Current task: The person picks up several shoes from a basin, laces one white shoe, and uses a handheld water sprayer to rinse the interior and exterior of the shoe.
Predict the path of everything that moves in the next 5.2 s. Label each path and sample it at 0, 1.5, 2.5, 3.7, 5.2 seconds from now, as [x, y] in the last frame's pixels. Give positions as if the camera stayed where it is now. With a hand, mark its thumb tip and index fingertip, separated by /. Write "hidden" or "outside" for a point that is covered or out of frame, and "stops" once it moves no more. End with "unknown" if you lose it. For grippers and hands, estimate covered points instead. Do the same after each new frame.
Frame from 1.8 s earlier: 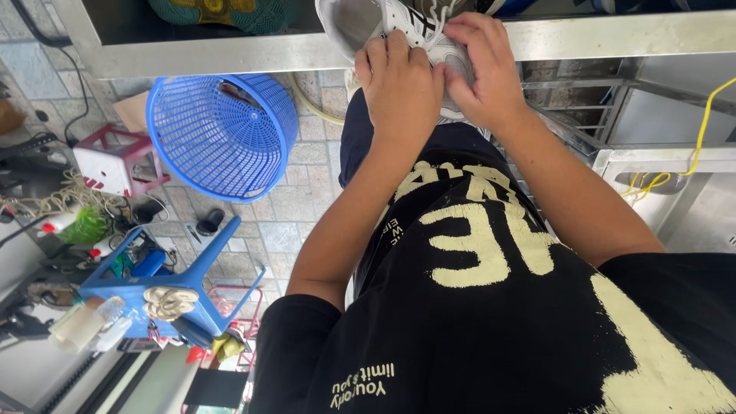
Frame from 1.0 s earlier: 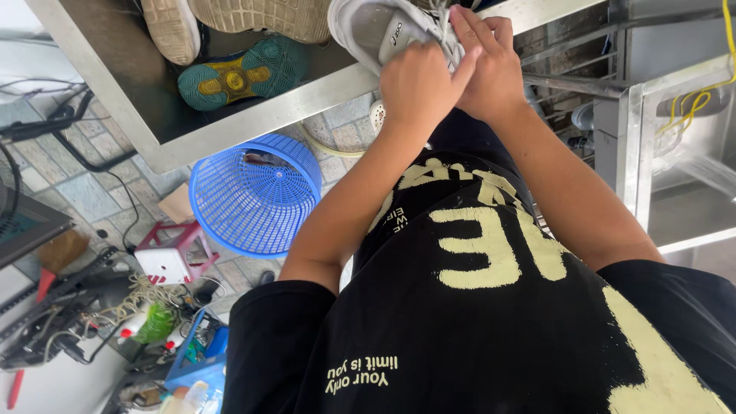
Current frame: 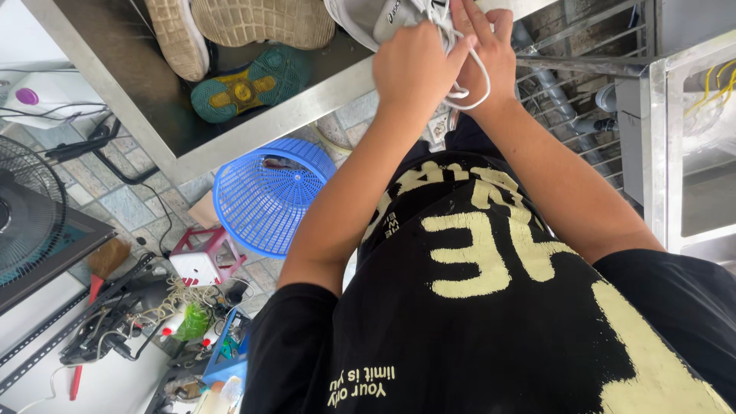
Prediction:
white sneaker with black stripes: [408, 17] [445, 37] [410, 25] [402, 34] [399, 51]
white shoelace: [460, 63] [454, 71] [435, 71] [430, 74] [481, 67]
left hand: [471, 41]/[432, 55] [462, 45]/[436, 39] [427, 114]/[416, 118] [428, 82]/[416, 92] [409, 94]/[399, 76]
right hand: [446, 64]/[457, 1] [442, 66]/[471, 15] [431, 85]/outside [427, 86]/[454, 8] [524, 12]/outside

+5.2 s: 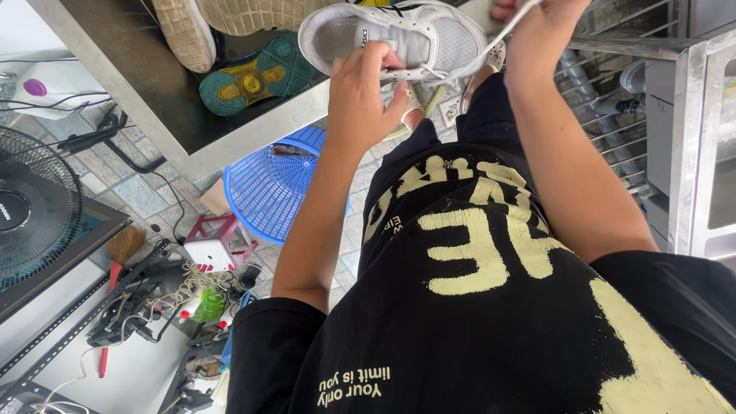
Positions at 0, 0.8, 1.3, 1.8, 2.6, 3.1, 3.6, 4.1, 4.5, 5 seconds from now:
white sneaker with black stripes: [393, 41] [379, 48] [384, 49] [432, 22] [494, 49] [495, 70] outside outside outside outside
white shoelace: [483, 55] [438, 40] hidden hidden [532, 74] outside hidden hidden hidden hidden
left hand: [405, 85]/[393, 67] [403, 83]/[404, 55] [404, 78]/[407, 50] [447, 61]/[452, 32] [537, 105]/[523, 82] [511, 83]/[495, 84] [398, 9]/[382, 3] outside outside [396, 24]/outside
right hand: outside [479, 28]/[472, 33] unknown

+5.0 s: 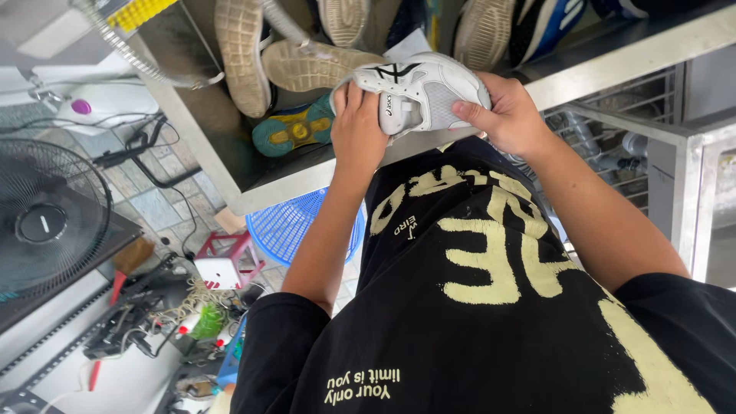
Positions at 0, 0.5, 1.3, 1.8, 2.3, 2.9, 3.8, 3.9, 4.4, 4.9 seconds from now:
white sneaker with black stripes: [412, 92] [418, 105] [403, 77] [409, 93] [402, 95] [409, 85] [415, 76] [412, 75] [397, 70] [392, 73]
left hand: [389, 114]/[379, 86] [379, 128]/[384, 117] [384, 116]/[382, 78] [393, 102]/[396, 84] [395, 85]/[397, 71] [404, 79]/[397, 50] [420, 61]/[417, 45] [415, 74]/[412, 48] [400, 78]/[392, 56] [399, 73]/[400, 63]
right hand: [455, 107]/[448, 87] [455, 87]/[446, 85] [407, 103]/[402, 56] [419, 105]/[416, 59] [414, 84]/[416, 36] [416, 72]/[429, 19] [411, 68]/[434, 26] [410, 70]/[431, 26] [387, 75]/[411, 21] [374, 83]/[400, 19]

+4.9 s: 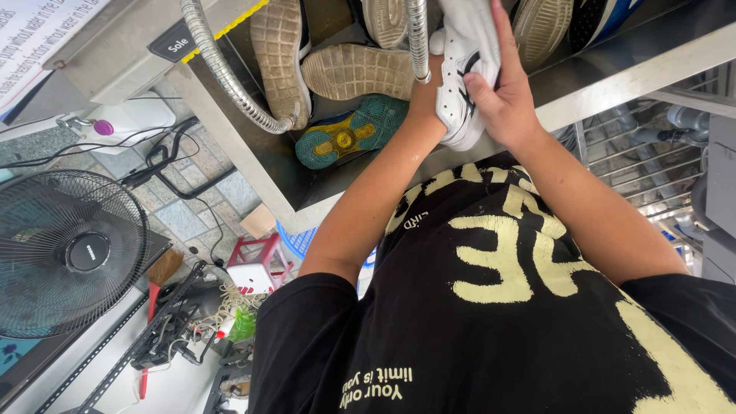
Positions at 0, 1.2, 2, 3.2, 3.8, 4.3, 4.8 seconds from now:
white sneaker with black stripes: [469, 67] [472, 47] [442, 41] [427, 33] [453, 39] [466, 53] [477, 54]
gray insole: hidden hidden [472, 104] [455, 63] [493, 101] [489, 123] [503, 132]
left hand: [470, 66]/[467, 55] [457, 37]/[452, 40] [463, 77]/[434, 110] [450, 67]/[428, 89] [455, 66]/[405, 73] [435, 17]/[433, 7] [451, 17]/[454, 4]
right hand: [463, 79]/[494, 8] [479, 49]/outside [477, 55]/[486, 17] [463, 28]/[478, 17] [474, 42]/[467, 34] [462, 69]/[431, 46] [478, 85]/[448, 39]

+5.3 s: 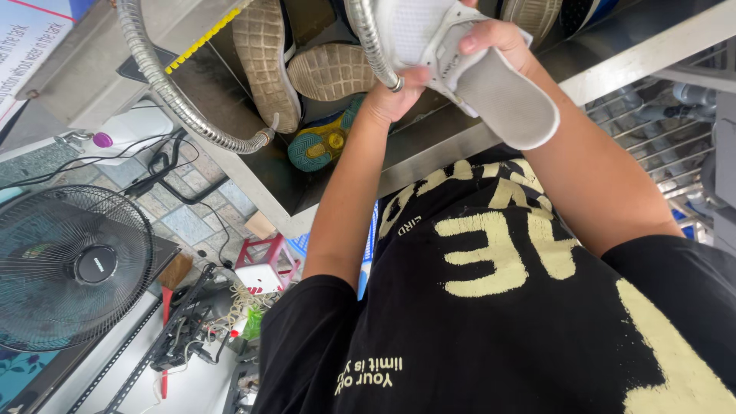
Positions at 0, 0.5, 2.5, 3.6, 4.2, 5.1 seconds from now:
white sneaker with black stripes: [437, 40] [422, 60] [384, 119] stops
gray insole: [506, 98] [492, 81] hidden hidden hidden hidden
white sneaker with black stripes and paper tag: hidden hidden hidden [520, 54] [506, 118] [552, 125]
white shoelace: hidden hidden hidden [507, 62] [490, 100] [573, 122]
left hand: [433, 81]/[433, 31] [378, 15]/[397, 0] unknown
right hand: [465, 44]/[417, 30] [458, 57]/[443, 41] outside [559, 30]/[563, 8] [555, 108]/[567, 80] [610, 116]/[603, 94]

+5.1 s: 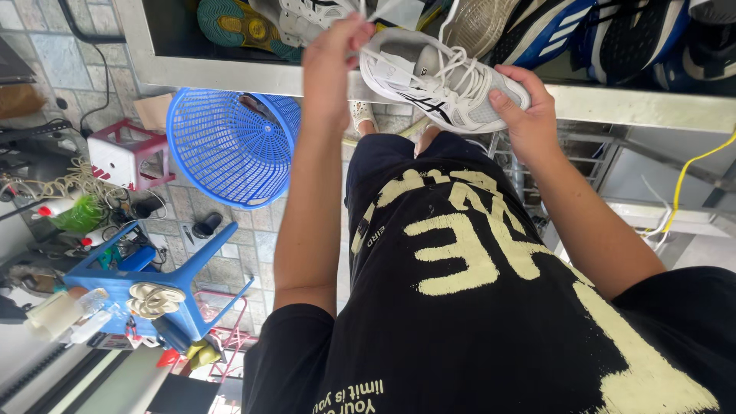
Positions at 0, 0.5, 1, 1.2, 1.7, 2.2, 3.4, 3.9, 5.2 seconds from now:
white sneaker with black stripes and paper tag: [443, 83] [470, 74] [464, 66] [466, 61] [468, 63] [472, 72] [471, 70] [466, 67] [440, 60]
white shoelace: [458, 69] [477, 60] [458, 67] [450, 53] [460, 45] [461, 55] [455, 56] [463, 73] [458, 77]
left hand: [354, 25]/[366, 30] [469, 75]/[452, 66] [400, 35]/[390, 50] [390, 10]/[374, 14] [424, 13]/[387, 14] [422, 50]/[420, 43] [425, 50]/[427, 37] [424, 46]/[425, 30] [436, 101]/[434, 95]
right hand: [491, 98]/[496, 75] [499, 88]/[508, 65] [506, 69]/[519, 41] [510, 68]/[528, 40] [510, 70]/[524, 46] [514, 77]/[523, 56] [449, 121]/[449, 117] [488, 133]/[471, 126] [472, 72]/[454, 73]

